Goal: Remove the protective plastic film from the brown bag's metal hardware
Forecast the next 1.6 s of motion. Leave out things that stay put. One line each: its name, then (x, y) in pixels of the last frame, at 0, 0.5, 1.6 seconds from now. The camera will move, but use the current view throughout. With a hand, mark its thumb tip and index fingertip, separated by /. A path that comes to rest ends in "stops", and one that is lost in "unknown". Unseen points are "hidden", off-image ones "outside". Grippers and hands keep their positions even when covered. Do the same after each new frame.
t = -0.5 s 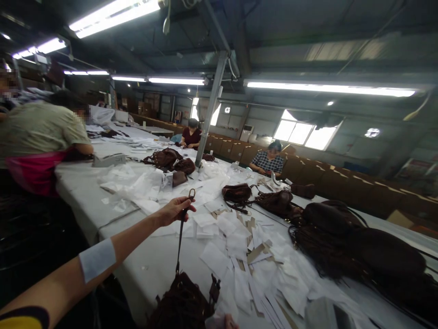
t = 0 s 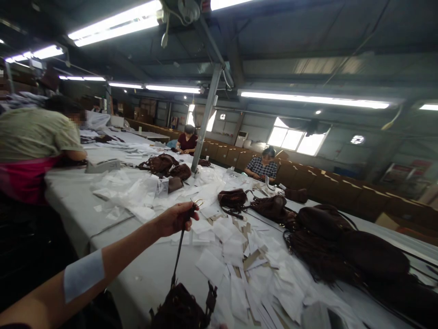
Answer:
brown fringed bag with strap: (180, 311) outside outside
translucent plastic sleeve: hidden outside (207, 327)
left hand: (193, 202)/(196, 208) (205, 256)/(197, 265) (201, 320)/outside

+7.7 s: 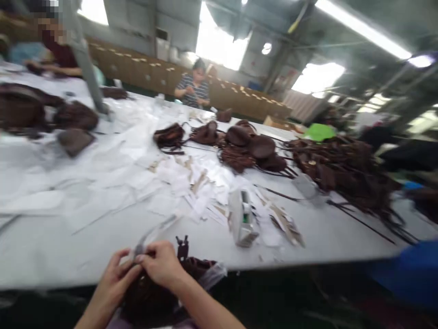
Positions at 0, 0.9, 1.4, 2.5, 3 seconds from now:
brown fringed bag with strap: (152, 297) (158, 289) (158, 281) (134, 278) (144, 277)
translucent plastic sleeve: (145, 245) (152, 251) (152, 243) (158, 216) (155, 220)
right hand: (133, 258)/(132, 265) (173, 214)/(171, 217) (177, 198)/(173, 202) (172, 215)/(156, 210) (170, 212)/(165, 208)

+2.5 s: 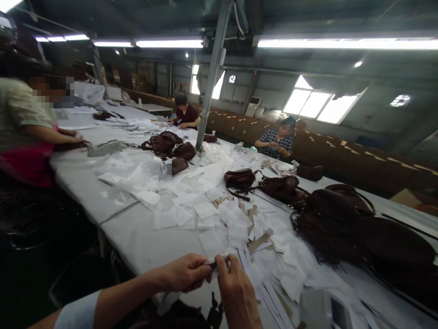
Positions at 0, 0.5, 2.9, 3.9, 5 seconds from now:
brown fringed bag with strap: (179, 318) (185, 326) outside outside outside
translucent plastic sleeve: (216, 263) (211, 265) (201, 273) (198, 291) (204, 300)
left hand: (213, 266)/(208, 278) (201, 273)/(196, 278) (195, 270)/(201, 277) (197, 286)/(203, 297) (197, 288)/(204, 275)
right hand: (227, 271)/(215, 255) (226, 266)/(222, 257) (196, 280)/(199, 276) (193, 297)/(192, 282) (213, 308)/(207, 295)

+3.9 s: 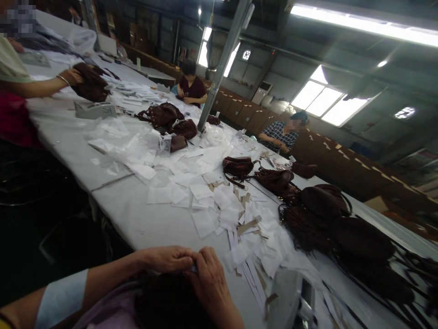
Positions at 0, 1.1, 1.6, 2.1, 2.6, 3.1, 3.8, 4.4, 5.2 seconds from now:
brown fringed bag with strap: (168, 302) (172, 309) (174, 314) (173, 319) (177, 323) (178, 324) (179, 328) (180, 327) (167, 308)
translucent plastic sleeve: (192, 266) (196, 273) (203, 278) (207, 284) (200, 275) (199, 282) (197, 291) (196, 290) (188, 269)
left hand: (193, 263)/(197, 272) (192, 263)/(198, 252) (197, 271)/(203, 264) (201, 281)/(205, 283) (200, 263)/(204, 278) (200, 267)/(195, 292) (197, 285)/(193, 299) (195, 288)/(201, 299) (193, 259)/(193, 278)
right hand: (187, 270)/(187, 258) (203, 280)/(199, 269) (209, 284)/(203, 270) (205, 288)/(198, 274) (200, 293)/(202, 256) (197, 283)/(196, 277) (188, 295)/(193, 285) (189, 294)/(195, 288) (195, 271)/(193, 250)

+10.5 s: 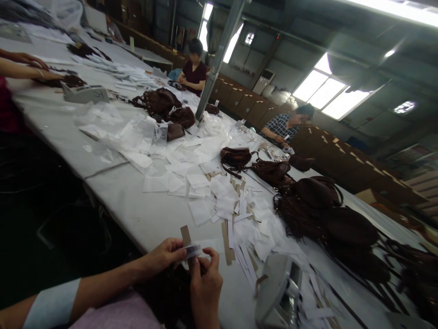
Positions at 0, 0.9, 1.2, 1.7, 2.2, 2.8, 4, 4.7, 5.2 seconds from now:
brown fringed bag with strap: (166, 298) (168, 298) (168, 299) (168, 292) (173, 291) (175, 286) (179, 288) (175, 289) (176, 293)
translucent plastic sleeve: (193, 250) (191, 251) (191, 260) (191, 253) (196, 255) (196, 253) (202, 247) (194, 253) (196, 254)
brown and white cardboard strip: (189, 247) (190, 254) (190, 248) (198, 238) (207, 240) (206, 240) (205, 236) (203, 240) (202, 239)
left hand: (190, 251)/(194, 255) (190, 251)/(190, 260) (191, 261)/(185, 266) (197, 253)/(198, 255) (203, 254)/(204, 256) (200, 251)/(204, 256) (208, 230)/(202, 243) (206, 240)/(204, 248) (205, 231)/(202, 242)
right hand: (196, 257)/(202, 251) (198, 277)/(194, 259) (201, 255)/(197, 254) (201, 250)/(199, 239) (206, 258)/(201, 238) (208, 258)/(200, 242) (202, 247)/(203, 241) (203, 255)/(202, 246) (204, 255)/(200, 247)

